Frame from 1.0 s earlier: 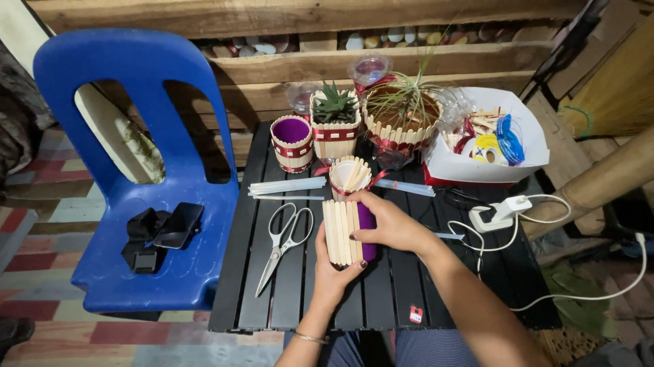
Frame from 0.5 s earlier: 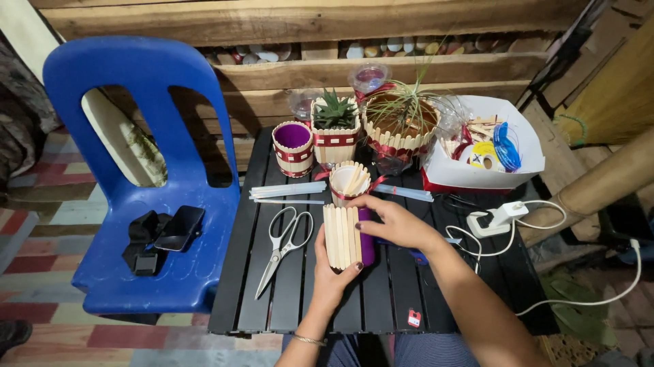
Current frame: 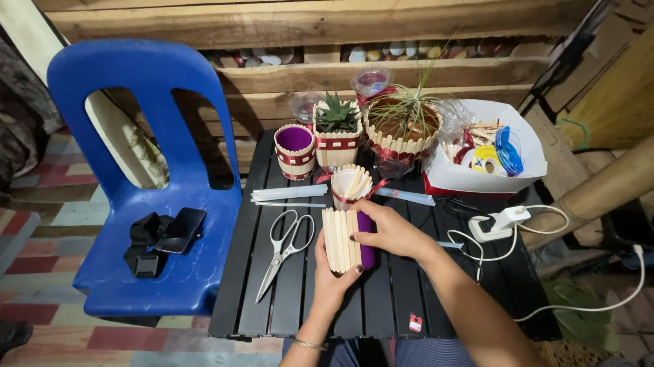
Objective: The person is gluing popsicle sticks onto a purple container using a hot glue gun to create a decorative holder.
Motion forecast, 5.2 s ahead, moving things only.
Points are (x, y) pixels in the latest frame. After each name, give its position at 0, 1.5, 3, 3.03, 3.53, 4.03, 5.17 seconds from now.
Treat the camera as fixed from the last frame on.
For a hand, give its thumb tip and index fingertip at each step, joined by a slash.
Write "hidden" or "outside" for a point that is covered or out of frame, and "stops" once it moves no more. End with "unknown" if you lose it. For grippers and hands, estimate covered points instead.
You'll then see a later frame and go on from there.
purple container partly covered with popsicle sticks: (347, 240) (343, 267) (351, 259) (351, 259) (363, 283) (368, 295) (340, 284)
left hand: (360, 265)/(325, 229) (346, 269)/(316, 224) (355, 241)/(353, 211) (354, 242)/(343, 206) (369, 292)/(325, 251) (357, 292)/(330, 265) (317, 306)/(339, 273)
right hand: (354, 236)/(347, 217) (347, 299)/(362, 245) (352, 291)/(369, 245) (352, 291)/(370, 245) (362, 302)/(384, 259) (350, 327)/(381, 253) unknown

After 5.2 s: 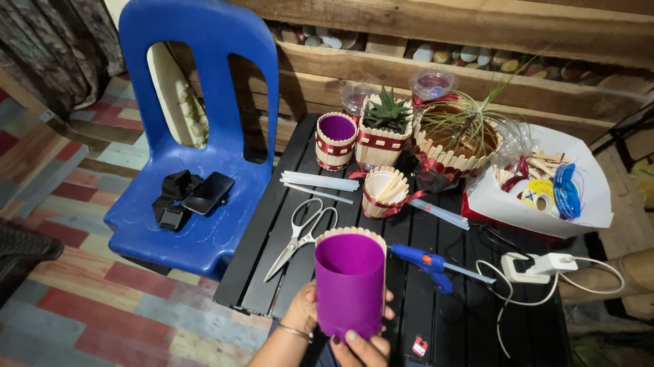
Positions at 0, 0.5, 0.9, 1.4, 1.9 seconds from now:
purple container partly covered with popsicle sticks: (350, 284) (352, 292) (354, 294) (378, 245) (359, 246)
left hand: (323, 300)/(352, 272) (326, 293)/(355, 272) (338, 287)/(373, 269) (360, 259)/(348, 225) (362, 268)/(342, 231)

